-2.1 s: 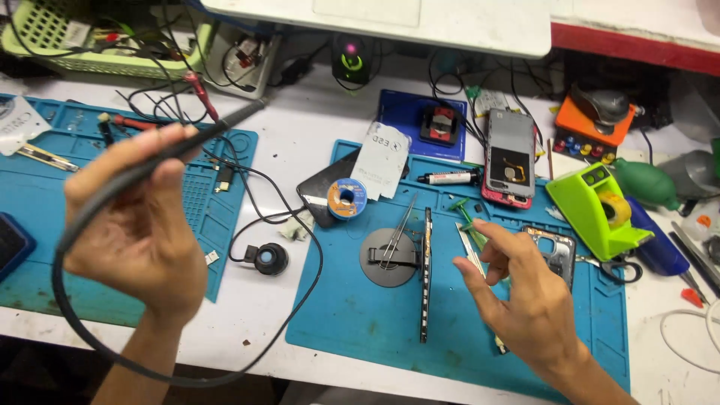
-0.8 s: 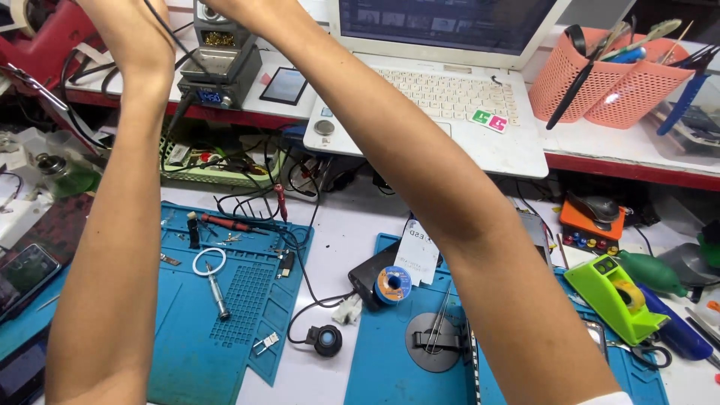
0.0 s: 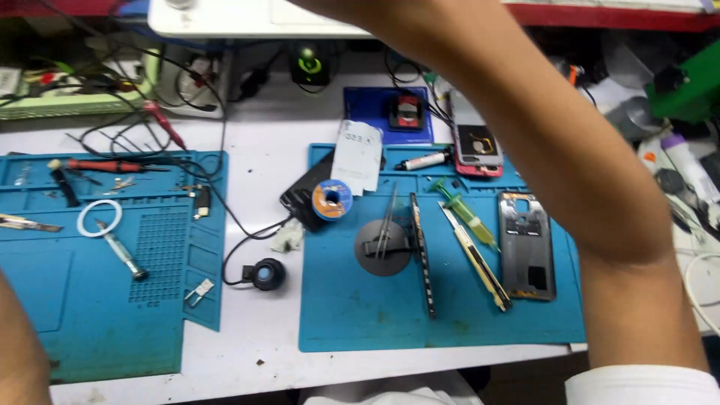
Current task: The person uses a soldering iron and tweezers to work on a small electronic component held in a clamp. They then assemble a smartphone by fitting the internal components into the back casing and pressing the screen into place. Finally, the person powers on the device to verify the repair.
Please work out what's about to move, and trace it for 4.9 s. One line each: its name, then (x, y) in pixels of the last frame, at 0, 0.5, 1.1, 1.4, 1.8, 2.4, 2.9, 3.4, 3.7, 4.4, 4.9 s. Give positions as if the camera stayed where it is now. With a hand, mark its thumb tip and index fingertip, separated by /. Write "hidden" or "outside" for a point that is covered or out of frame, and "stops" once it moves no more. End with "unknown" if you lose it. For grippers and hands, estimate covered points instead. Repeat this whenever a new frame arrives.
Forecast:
black smartphone with cracked screen: (422, 255) (422, 255) (422, 255) (422, 279) (427, 289) (500, 237) (498, 217) (491, 240) (506, 249) (509, 263) (512, 266)
dark gray phone back casing: (525, 245) (525, 245) (525, 245) (525, 245) (554, 286) (545, 273) (538, 259) (538, 243) (550, 250) hidden hidden
right hand: (325, 47)/(315, 4) (569, 237)/(551, 224) (547, 307)/(566, 275) (552, 302)/(563, 275) (566, 307)/(553, 276) (554, 287)/(533, 268) (547, 272)/(525, 260) (550, 268)/(528, 252) (547, 273)/(520, 261) (540, 278)/(514, 268) (544, 280)/(514, 264)

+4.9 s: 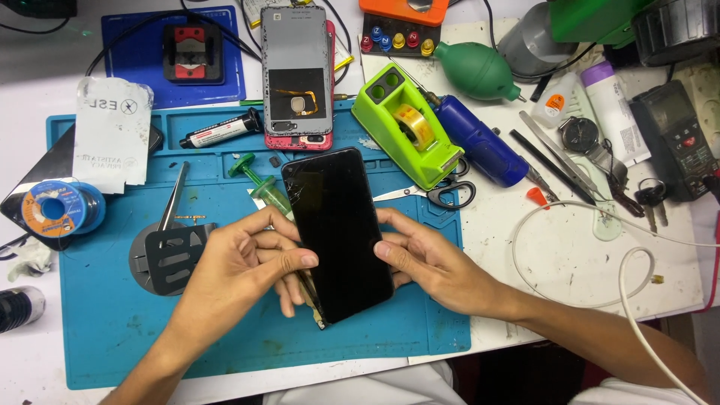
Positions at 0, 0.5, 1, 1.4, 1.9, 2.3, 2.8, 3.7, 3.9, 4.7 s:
black smartphone with cracked screen: (338, 235) (353, 271) (356, 284) (339, 253) (342, 253) (343, 257) (346, 260) (357, 273) stops
left hand: (317, 258)/(296, 250) (279, 218)/(271, 223) (328, 254)/(335, 259) (303, 232)/(309, 235) (304, 229)/(313, 231) (307, 234)/(311, 237) (307, 236)/(315, 239) (332, 273)/(345, 255) stops
right hand: (379, 250)/(356, 224) (395, 256)/(359, 224) (385, 252)/(358, 230) (410, 226)/(386, 208) (413, 216)/(397, 215) (405, 224)/(388, 223) (405, 225)/(395, 235) (387, 273)/(380, 251) (385, 273)/(377, 247) (384, 277)/(369, 249)

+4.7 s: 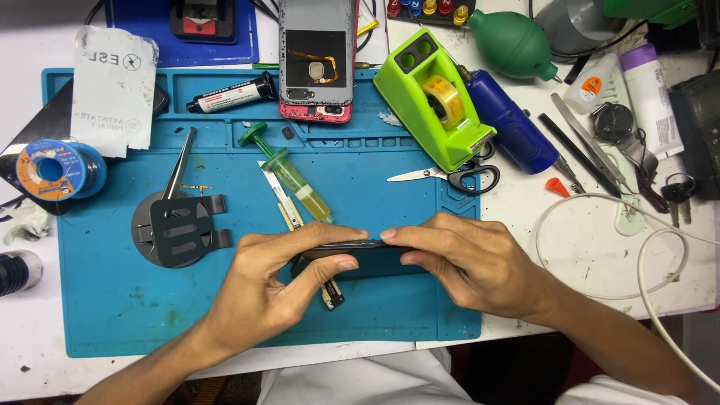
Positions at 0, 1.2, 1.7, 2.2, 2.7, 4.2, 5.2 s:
black smartphone with cracked screen: (377, 256) (386, 235) (377, 258) (373, 251) (375, 256) (369, 228) (371, 248)
dark gray phone back casing: (375, 242) hidden (377, 240) (367, 242) (375, 247) (369, 216) hidden
left hand: (352, 259)/(365, 238) (341, 236)/(355, 208) (349, 250)/(366, 233) (352, 251)/(367, 235) (360, 265)/(368, 246) (335, 235)/(327, 216) (369, 259)/(341, 270)
right hand: (404, 260)/(391, 230) (416, 230)/(406, 211) (403, 258)/(390, 232) (406, 252)/(388, 239) (399, 261)/(395, 239) (435, 224)/(434, 196) (423, 228)/(424, 212)

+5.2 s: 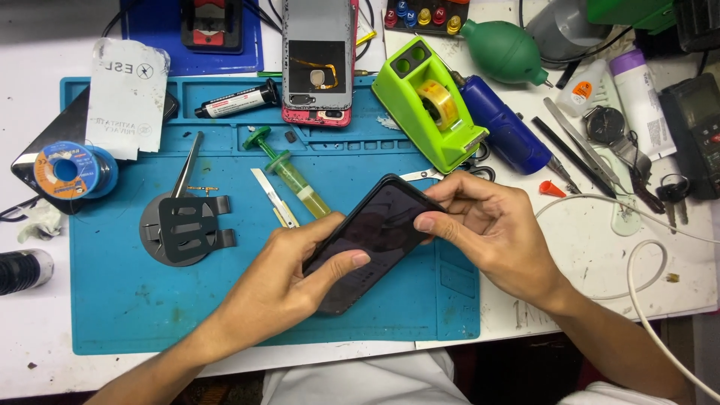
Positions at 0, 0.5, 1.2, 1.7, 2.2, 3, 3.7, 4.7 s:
black smartphone with cracked screen: (369, 243) (369, 279) (342, 232) (385, 255) (386, 240) (374, 214) (338, 243) (370, 244)
dark gray phone back casing: hidden hidden (370, 220) (387, 244) (386, 233) (374, 205) (348, 245) hidden
left hand: (367, 253)/(341, 265) (392, 289)/(399, 273) (364, 245)/(361, 218) (364, 257)/(376, 235) (351, 250)/(357, 226) (334, 226)/(335, 200) (329, 229)/(342, 235) (395, 280)/(351, 152)
right hand: (419, 224)/(420, 209) (405, 244)/(397, 215) (386, 260)/(391, 235) (407, 264)/(397, 239) (411, 257)/(415, 205) (454, 199)/(461, 182) (478, 178)/(445, 167) (389, 252)/(390, 154)

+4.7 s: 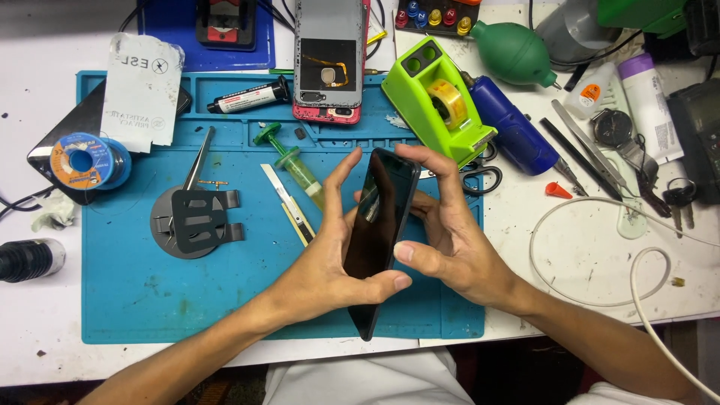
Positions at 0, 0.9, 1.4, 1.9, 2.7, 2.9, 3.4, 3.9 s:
black smartphone with cracked screen: (379, 239) (375, 240) (377, 240) (378, 239) (376, 241) (378, 241) (376, 242) (356, 258)
left hand: (404, 274)/(362, 148) (404, 283)/(359, 149) (408, 282)/(366, 156) (410, 280)/(375, 159) (408, 280)/(378, 161) (409, 282)/(378, 160) (409, 281)/(379, 163) (359, 264)/(400, 213)
right hand: (398, 246)/(400, 151) (404, 259)/(391, 152) (404, 257)/(393, 156) (403, 256)/(394, 159) (407, 250)/(392, 159) (402, 254)/(392, 160) (403, 253)/(393, 162) (413, 226)/(408, 166)

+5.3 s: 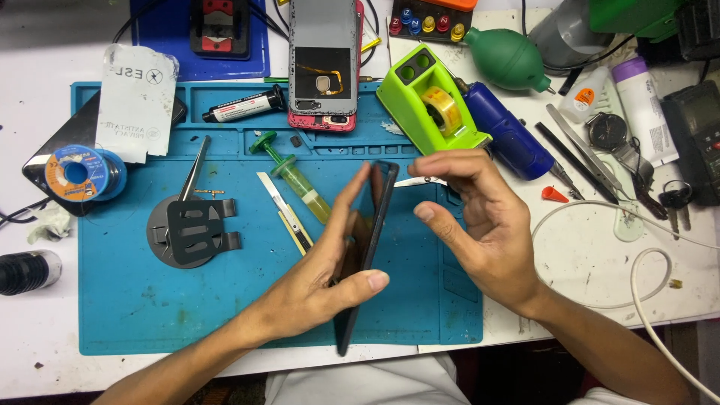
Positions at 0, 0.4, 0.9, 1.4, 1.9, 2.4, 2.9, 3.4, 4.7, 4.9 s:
black smartphone with cracked screen: (363, 254) (371, 237) (377, 236) (339, 229) (328, 238) (323, 208) (323, 179) (320, 194) (299, 191) (304, 198)
dark gray phone back casing: (371, 254) (363, 247) (352, 238) (343, 229) (328, 238) (327, 208) hidden hidden hidden hidden
left hand: (383, 271)/(369, 167) (405, 273)/(342, 151) (409, 269)/(347, 154) (352, 243)/(357, 172) (314, 220)/(392, 224) (335, 200)/(330, 127) (358, 191)/(309, 106) (339, 203)/(306, 118) (323, 195)/(284, 108) (333, 206)/(296, 128)
right hand: (418, 213)/(422, 172) (406, 229)/(407, 222) (411, 239)/(419, 242) (394, 238)/(402, 231) (406, 207)/(409, 206) (404, 214)/(397, 190) (426, 201)/(399, 199) (392, 211)/(388, 195) (387, 213)/(373, 198) (387, 216)/(375, 214)

